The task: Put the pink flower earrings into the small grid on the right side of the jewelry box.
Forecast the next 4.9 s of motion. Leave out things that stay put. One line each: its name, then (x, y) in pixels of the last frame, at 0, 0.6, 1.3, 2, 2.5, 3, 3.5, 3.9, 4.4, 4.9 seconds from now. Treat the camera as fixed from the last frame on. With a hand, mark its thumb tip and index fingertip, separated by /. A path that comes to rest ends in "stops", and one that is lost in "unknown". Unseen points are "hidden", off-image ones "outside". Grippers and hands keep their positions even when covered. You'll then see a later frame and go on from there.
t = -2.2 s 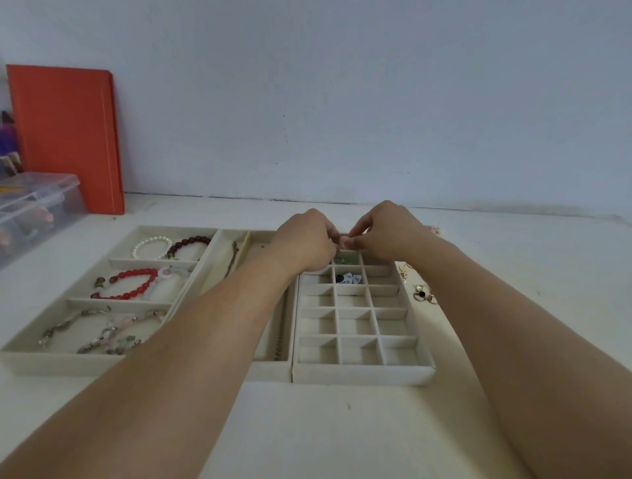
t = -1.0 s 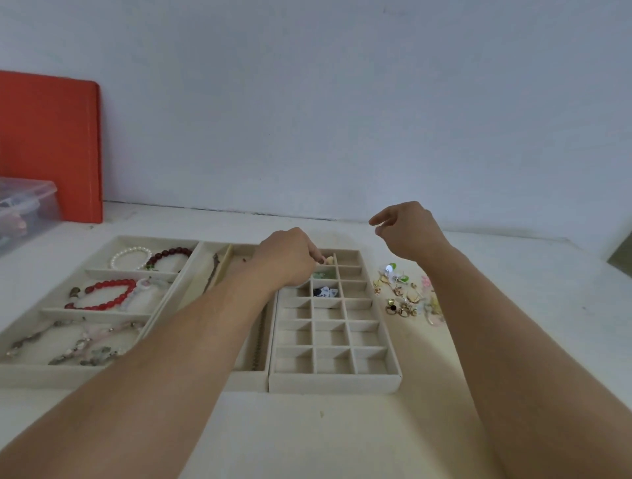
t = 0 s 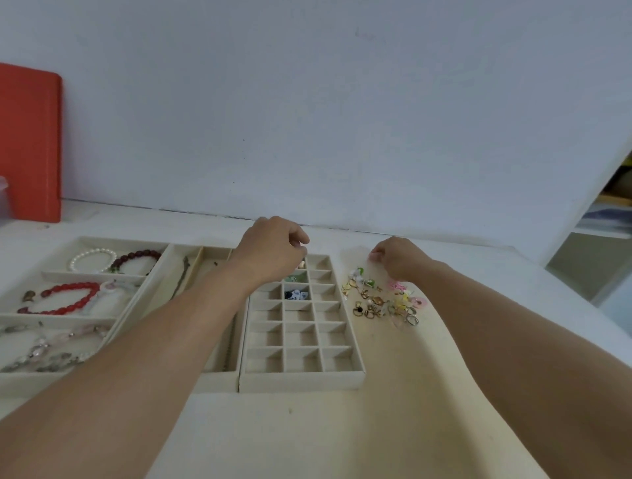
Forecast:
pink and beige earring: (375, 257) (363, 250) (349, 260) (360, 268) (363, 272) (358, 264) (316, 253) (309, 247) (301, 241) (293, 235)
pink and beige earring: (418, 302) (417, 302) (416, 302) (378, 279) (369, 280) (366, 269) (345, 256) (321, 259) (314, 263) (324, 267)
left hand: (299, 246)/(310, 242) (368, 247)/(362, 254) (354, 256)/(345, 263) (361, 265)/(367, 268) (372, 267)/(364, 276) (368, 258)/(357, 268) (326, 232)/(331, 238) (301, 199)/(308, 199) (298, 213)/(304, 212) (288, 218)/(306, 215)
right hand: (378, 257)/(373, 260) (368, 242)/(362, 251) (414, 300)/(418, 298) (382, 271)/(375, 277) (364, 284)/(366, 281) (366, 274)/(360, 274) (349, 250)/(349, 258) (320, 254)/(323, 254) (317, 266)/(313, 267) (334, 257)/(323, 261)

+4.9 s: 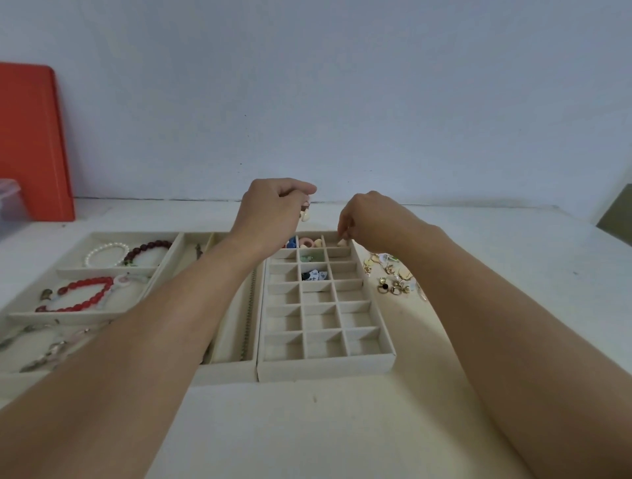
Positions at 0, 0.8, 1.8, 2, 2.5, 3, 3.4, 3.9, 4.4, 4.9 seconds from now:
pink and beige earring: (304, 210) (316, 201) (319, 228) (318, 220) (320, 211) (322, 222) (332, 238) (332, 239) (330, 240) (337, 242)
left hand: (297, 192)/(317, 187) (323, 191)/(314, 200) (316, 208)/(317, 216) (310, 197)/(313, 203) (309, 197)/(314, 202) (307, 202)/(316, 204) (306, 202)/(306, 198) (308, 209)/(309, 203) (310, 212)/(311, 207) (309, 213)/(310, 208)
right hand: (352, 231)/(341, 237) (315, 231)/(316, 217) (324, 220)/(313, 209) (315, 227)/(312, 212) (318, 212)/(320, 215) (319, 216)/(323, 215) (330, 234)/(330, 229) (327, 229)/(330, 226) (327, 234)/(332, 234) (342, 232)/(342, 234)

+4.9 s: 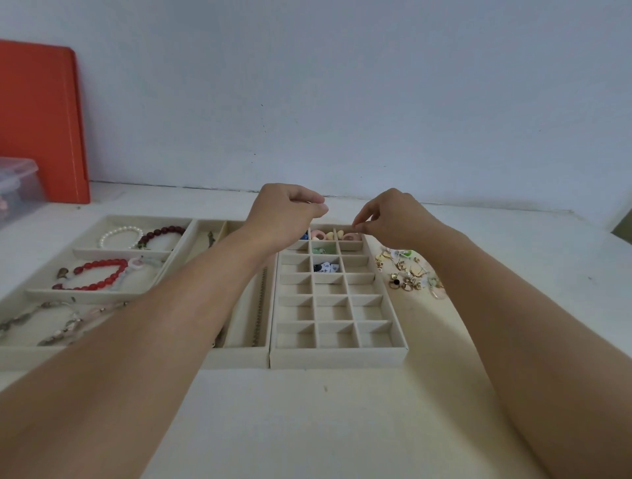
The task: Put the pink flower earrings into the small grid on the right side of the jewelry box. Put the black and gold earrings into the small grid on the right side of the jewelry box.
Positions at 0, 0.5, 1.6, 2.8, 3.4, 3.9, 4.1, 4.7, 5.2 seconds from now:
black square earring: hidden hidden hidden (392, 231) (360, 240) (357, 233) (359, 234) (290, 245) (296, 249)
black square earring: hidden hidden hidden hidden hidden hidden hidden (372, 236) (323, 233)
left hand: (324, 205)/(325, 200) (324, 205)/(326, 201) (356, 222)/(354, 217) (397, 237)/(385, 236) (363, 229)/(362, 226) (346, 229)/(359, 230) (353, 233)/(361, 231) (290, 242)/(294, 241) (293, 243)/(300, 245)
right hand: (354, 226)/(354, 228) (350, 232)/(348, 233) (422, 248)/(420, 249) (400, 230)/(391, 240) (406, 252)/(393, 263) (412, 260)/(413, 264) (415, 255)/(414, 259) (381, 235)/(376, 236) (327, 231)/(329, 233)

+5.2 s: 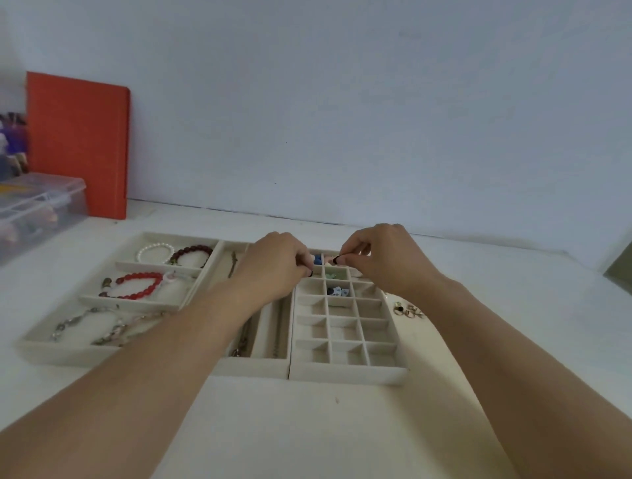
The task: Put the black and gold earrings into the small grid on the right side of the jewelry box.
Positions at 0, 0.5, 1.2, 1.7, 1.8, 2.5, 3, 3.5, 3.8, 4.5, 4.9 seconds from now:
black square earring: (336, 261) (318, 266) (314, 274) (313, 274) (312, 274) (306, 271) (304, 272) (311, 274) stops
left hand: (308, 267)/(314, 269) (303, 260)/(307, 263) (298, 260)/(305, 266) (289, 261)/(303, 264) (290, 262)/(303, 263) (299, 264)/(302, 265) (292, 260)/(301, 259) (290, 258)/(300, 258) (290, 260)/(300, 259) (292, 262)/(308, 265) (292, 261)/(311, 263)
right hand: (340, 258)/(342, 261) (319, 264)/(321, 263) (316, 264)/(316, 265) (302, 261)/(308, 266) (302, 262)/(308, 265) (299, 267)/(302, 267) (300, 265)/(298, 267) (313, 268)/(313, 268) (310, 270)/(310, 272) (316, 265)/(315, 266) (320, 266)/(312, 265)

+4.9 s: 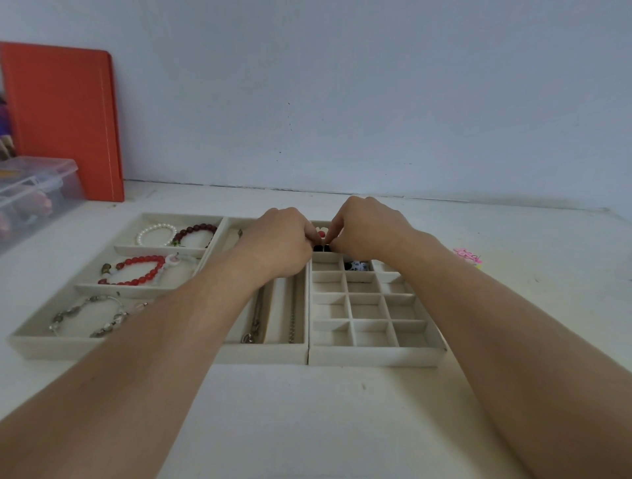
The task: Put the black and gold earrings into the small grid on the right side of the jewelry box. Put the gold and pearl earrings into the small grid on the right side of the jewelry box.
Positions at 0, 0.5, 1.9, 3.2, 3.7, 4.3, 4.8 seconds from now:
round black and gold earring: hidden hidden hidden hidden (409, 263) (450, 218) (452, 222)
left hand: (305, 235)/(327, 237) (305, 237)/(323, 238) (364, 249)/(364, 241) (350, 228)/(353, 231) (350, 226)/(351, 226) (466, 232)/(454, 224) (449, 219)/(447, 213)
right hand: (336, 239)/(327, 239) (338, 233)/(332, 235) (429, 265)/(427, 267) (428, 258)/(418, 268) (426, 260)/(429, 268) (459, 220)/(456, 218) (457, 223)/(453, 223)

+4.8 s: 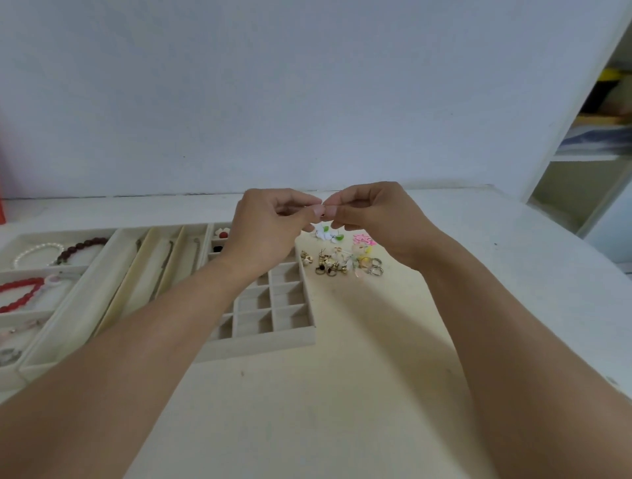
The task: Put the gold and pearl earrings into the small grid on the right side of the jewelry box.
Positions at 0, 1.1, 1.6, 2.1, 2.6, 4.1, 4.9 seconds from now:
round black and gold earring: (323, 211) (303, 213) (299, 212) (302, 217) (272, 213) (301, 221) (272, 245)
round black and gold earring: hidden (327, 263) (326, 264) (327, 257) (316, 242) (302, 217) (299, 229)
left hand: (319, 209)/(319, 203) (301, 208)/(303, 207) (303, 215)/(308, 210) (307, 220)/(310, 214) (278, 220)/(275, 213) (301, 225)/(307, 223) (263, 229)/(279, 233)
right hand: (325, 212)/(326, 212) (336, 258)/(324, 256) (326, 264)/(330, 261) (325, 258)/(333, 258) (324, 242)/(317, 241) (304, 231)/(305, 223) (306, 223)/(302, 229)

